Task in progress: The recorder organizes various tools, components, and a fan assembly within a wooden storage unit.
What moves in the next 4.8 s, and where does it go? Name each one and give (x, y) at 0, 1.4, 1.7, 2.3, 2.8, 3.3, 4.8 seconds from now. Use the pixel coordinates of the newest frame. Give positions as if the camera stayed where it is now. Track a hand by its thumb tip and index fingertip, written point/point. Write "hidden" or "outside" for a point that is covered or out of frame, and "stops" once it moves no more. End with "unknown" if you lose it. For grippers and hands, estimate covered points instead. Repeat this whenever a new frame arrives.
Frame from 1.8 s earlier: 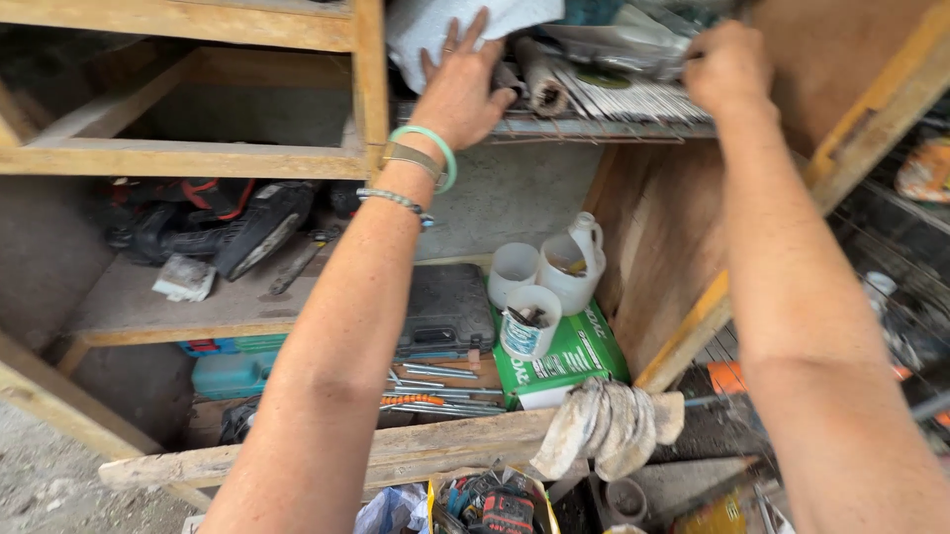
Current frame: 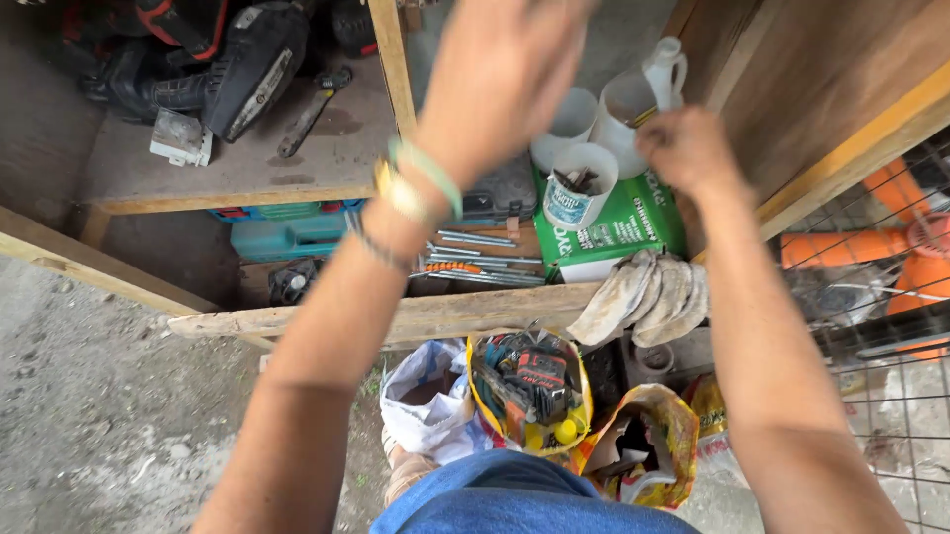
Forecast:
white plastic tub with teal label: (579, 187) (586, 195) (589, 196) (599, 201) (605, 194) (603, 196) (593, 197)
left hand: (569, 50)/(559, 41) (557, 236)/(560, 235) (559, 237)/(563, 232) (565, 233)/(573, 228) (562, 214)/(573, 187) (551, 189)/(544, 180) (552, 168)/(546, 167)
right hand: (649, 141)/(642, 133) (579, 225)/(569, 209) (612, 222)/(598, 204) (598, 233)/(590, 200) (593, 240)/(588, 219) (596, 243)/(590, 219) (598, 243)/(600, 210)

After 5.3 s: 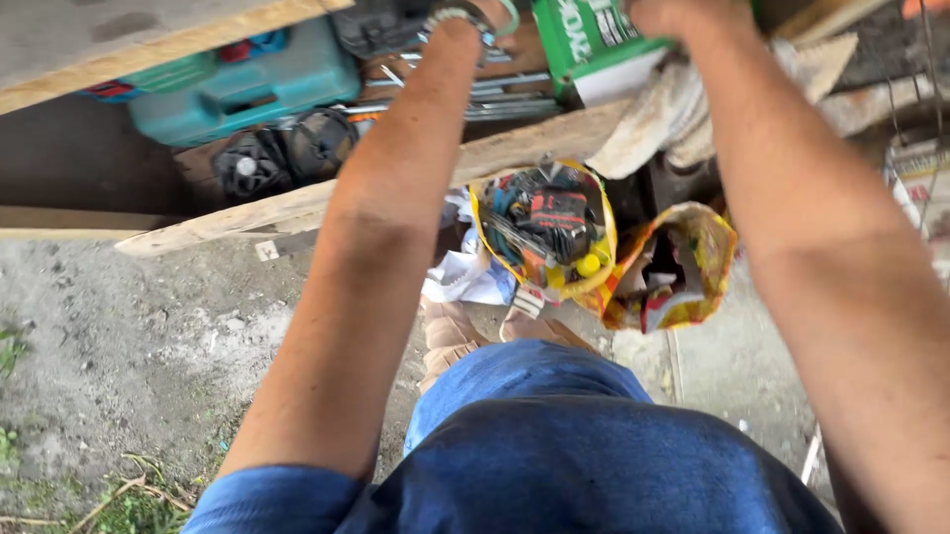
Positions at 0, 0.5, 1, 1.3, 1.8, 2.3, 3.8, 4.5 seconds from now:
white plastic tub with teal label: outside outside outside outside (603, 11) stops
right hand: (656, 52)/(680, 10) (645, 3)/outside (582, 70)/outside (580, 68)/outside (498, 165)/(495, 154) (455, 211)/(466, 184) (254, 236)/(238, 201) outside

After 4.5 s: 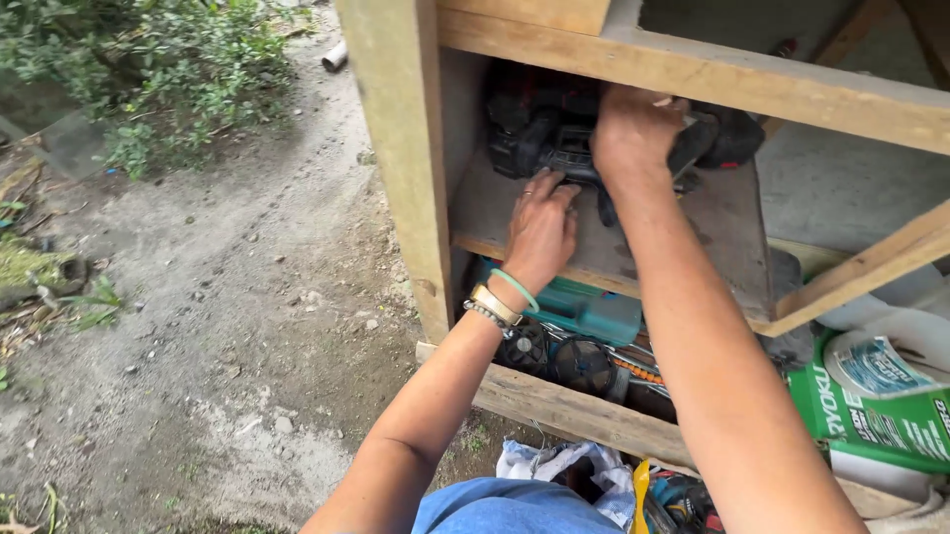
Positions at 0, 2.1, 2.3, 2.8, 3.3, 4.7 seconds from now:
left hand: (566, 217)/(573, 189) (717, 304)/(733, 287) (748, 458)/(770, 444) outside outside unknown
right hand: (618, 118)/(626, 86) (781, 359)/(792, 345) (797, 463)/(804, 442) outside outside unknown

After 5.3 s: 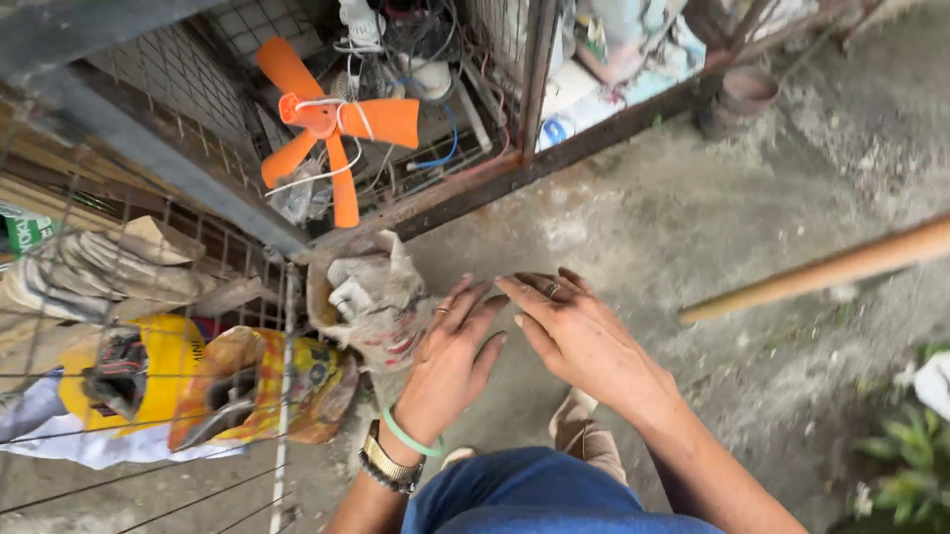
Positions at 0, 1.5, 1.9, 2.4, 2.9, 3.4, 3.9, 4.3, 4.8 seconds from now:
orange four-blade fan with white cord: (316, 116) (316, 116) (273, 23) (245, 75) (237, 51) (296, 63) (314, 108) (305, 92) (335, 125)
beige woven sack with red print: (368, 301) (368, 301) (368, 301) (368, 301) (368, 301) (368, 301) (368, 301) (323, 176) (331, 176)
left hand: (503, 346)/(503, 302) (441, 23)/(410, 11) (395, 101)/(365, 96) (379, 138)/(361, 135) (353, 156)/(327, 158) (378, 123)/(354, 128) (367, 216)/(357, 222) (365, 233)/(358, 235) (379, 221)/(373, 218)
right hand: (528, 326)/(507, 284) (420, 19)/(399, 26) (341, 90)/(314, 82) (303, 130)/(287, 110) (310, 102)/(290, 87) (357, 94)/(340, 99) (348, 128)/(332, 142) (362, 131)/(355, 131) (375, 159)/(375, 158)

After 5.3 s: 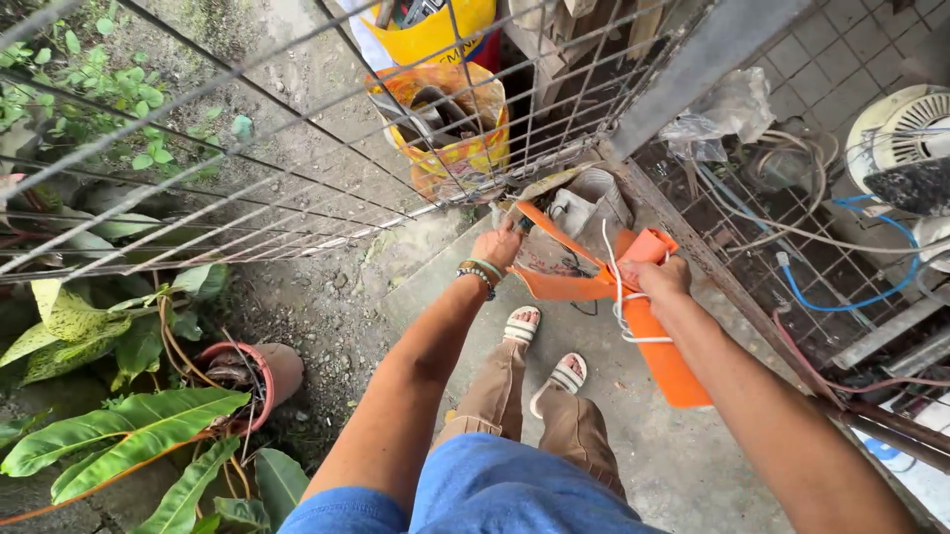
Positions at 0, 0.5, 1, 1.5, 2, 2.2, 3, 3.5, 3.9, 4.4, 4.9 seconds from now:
orange four-blade fan with white cord: (635, 264) (640, 289) (621, 285) (607, 268) (603, 279) (603, 291) (589, 295) (597, 302) (608, 295) (601, 326) (602, 358)
beige woven sack with red print: (572, 225) (579, 252) (572, 269) (577, 278) (640, 415) stops
left hand: (512, 241)/(519, 232) (533, 245)/(535, 240) (531, 271)/(535, 265) (536, 297)/(539, 270) (583, 309)/(608, 289) (577, 319)/(607, 298) (552, 336)/(581, 317) (565, 338)/(583, 305) (604, 335)/(600, 277) (596, 356)/(610, 302) (597, 382)/(623, 331)
right hand: (627, 265)/(638, 266) (626, 281)/(639, 274) (609, 279)/(619, 274) (612, 260)/(618, 266) (639, 282)/(614, 279) (643, 295)/(618, 284) (592, 319)/(589, 319) (593, 325)/(587, 326) (592, 329)/(598, 333) (571, 336)/(591, 331) (592, 374)/(618, 368)

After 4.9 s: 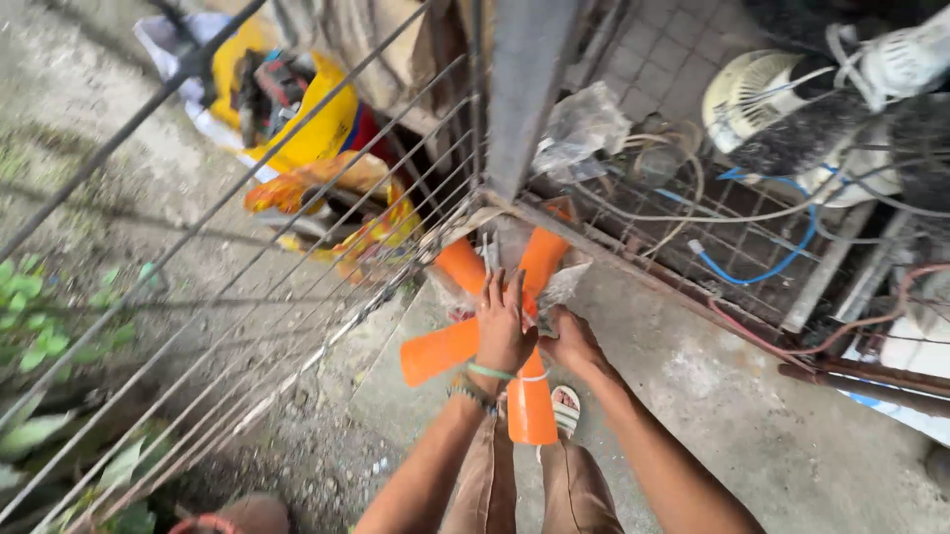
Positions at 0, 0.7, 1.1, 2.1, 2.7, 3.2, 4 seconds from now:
orange four-blade fan with white cord: (520, 309) (472, 319) stops
small dark metal motor with beige cord: (658, 160) (658, 160) (578, 133) (646, 113) (612, 100) (616, 115) (468, 188)
left hand: (531, 334)/(518, 273) (592, 277)/(592, 230) (579, 280)/(578, 235) (574, 263)/(569, 213) (573, 242)/(580, 218) (636, 231)/(626, 228) (497, 288)/(492, 272)
right hand: (537, 341)/(554, 322) (632, 183)/(620, 147) (586, 159)/(603, 120) (619, 167)/(684, 117) (610, 166)/(626, 91) (609, 167)/(626, 98) (530, 233)/(518, 146)

